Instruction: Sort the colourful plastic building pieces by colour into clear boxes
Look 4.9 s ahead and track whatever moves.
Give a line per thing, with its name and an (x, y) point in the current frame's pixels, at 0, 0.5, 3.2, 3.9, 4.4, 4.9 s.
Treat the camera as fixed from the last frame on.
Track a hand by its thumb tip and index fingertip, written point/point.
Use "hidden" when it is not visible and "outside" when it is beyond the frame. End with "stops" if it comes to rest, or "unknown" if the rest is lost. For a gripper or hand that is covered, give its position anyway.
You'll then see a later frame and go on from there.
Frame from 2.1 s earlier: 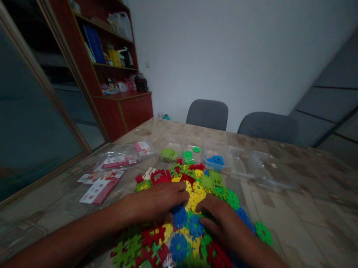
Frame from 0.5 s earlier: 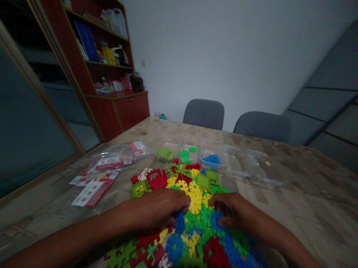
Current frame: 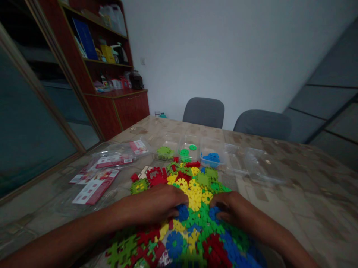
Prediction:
blue gear-shaped piece: (182, 213) (179, 207) (190, 192) (207, 152) hidden hidden
blue gear-shaped piece: (214, 214) (222, 219) hidden (214, 157) hidden hidden
left hand: (177, 216)/(179, 216) (175, 210)/(177, 213) (186, 194)/(190, 190) (196, 158)/(198, 159) (174, 202)/(174, 192) (177, 210)/(185, 187)
right hand: (223, 218)/(212, 215) (229, 220)/(220, 220) unknown

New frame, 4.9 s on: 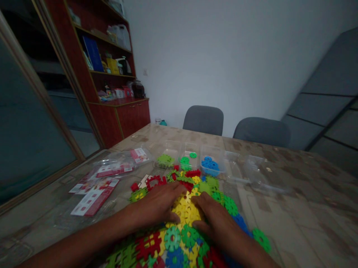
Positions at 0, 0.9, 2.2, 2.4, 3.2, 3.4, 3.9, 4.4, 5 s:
yellow gear-shaped piece: hidden (183, 202) (227, 164) (231, 168) hidden hidden hidden hidden hidden
bunch of yellow gear pieces: hidden (197, 207) (245, 168) (233, 171) stops
left hand: (177, 221)/(186, 197) (176, 210)/(186, 198) (230, 162)/(229, 159) (235, 157)/(232, 153) (173, 232)/(175, 214) (174, 223)/(175, 213) (182, 220)/(190, 199) (180, 218)/(189, 207) (178, 221)/(181, 214)
right hand: (198, 227)/(191, 201) (199, 210)/(194, 207) (248, 167)/(246, 168) (251, 168)/(246, 164) (215, 223)/(211, 212) (214, 217)/(212, 212) (206, 224)/(200, 208) (207, 206)/(211, 209) (206, 222)/(200, 194)

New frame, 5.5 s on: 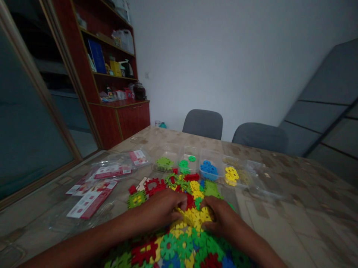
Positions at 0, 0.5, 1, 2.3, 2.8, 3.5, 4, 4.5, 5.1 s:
bunch of yellow gear pieces: (187, 216) (188, 218) (206, 192) hidden hidden hidden hidden hidden hidden
bunch of yellow gear pieces: (204, 216) (202, 218) (238, 180) (231, 175) (231, 175) hidden hidden hidden hidden
left hand: (177, 219)/(180, 215) (178, 225)/(182, 220) (205, 193)/(205, 189) (151, 223)/(162, 213) (155, 226)/(165, 210) (163, 198)/(169, 198) (170, 187)/(174, 190) (165, 229)/(168, 217) (166, 233)/(181, 196)
right hand: (208, 227)/(201, 209) (203, 226)/(198, 220) (234, 182)/(232, 179) (174, 245)/(162, 224) (177, 238)/(172, 229) (197, 208)/(191, 205) (209, 203)/(203, 193) (204, 201)/(199, 198) (208, 205)/(198, 206)

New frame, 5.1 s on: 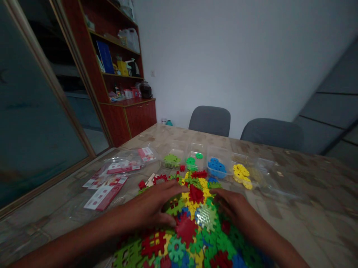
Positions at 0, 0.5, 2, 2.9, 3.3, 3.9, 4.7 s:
lime green square piece: hidden hidden (208, 231) (204, 224) (204, 228) (204, 224) (204, 227)
left hand: (175, 228)/(189, 192) (203, 236)/(225, 213) (201, 253)/(216, 223) (199, 248)/(208, 209) (201, 253)/(206, 216) (194, 246)/(208, 215) (199, 254)/(209, 214)
right hand: (217, 203)/(206, 203) (225, 196)/(220, 187) (235, 189)/(226, 175) (212, 218)/(215, 211) (215, 218)/(216, 221) (215, 243)/(206, 214) (236, 235)/(225, 219)

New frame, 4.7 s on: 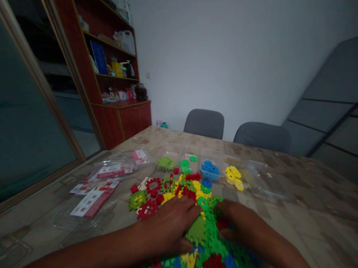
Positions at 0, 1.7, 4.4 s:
lime green square piece: (196, 230) (171, 156) (169, 160)
left hand: (191, 258)/(202, 217) (171, 152)/(174, 153) outside/(212, 251)
right hand: (228, 236)/(218, 221) (235, 218)/(225, 211) (236, 217)/(230, 214)

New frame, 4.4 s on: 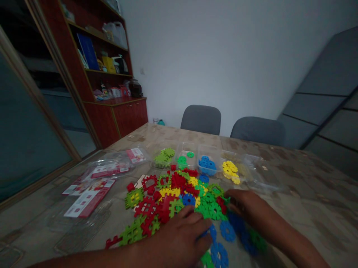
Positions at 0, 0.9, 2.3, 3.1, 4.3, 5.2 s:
blue gear-shaped piece: (189, 200) (190, 199) (187, 205) (190, 234) hidden hidden
blue gear-shaped piece: (227, 231) (228, 229) (234, 231) (221, 246) (202, 199) (213, 237)
left hand: (204, 264)/(208, 243) (190, 203)/(198, 195) (190, 210)/(191, 208) (193, 249)/(194, 242) (188, 204)/(190, 196) (165, 211)/(170, 205)
right hand: (232, 209)/(226, 207) (240, 226)/(232, 229) (244, 235)/(237, 223) (230, 253)/(218, 236) (204, 197)/(203, 196) (223, 250)/(211, 230)

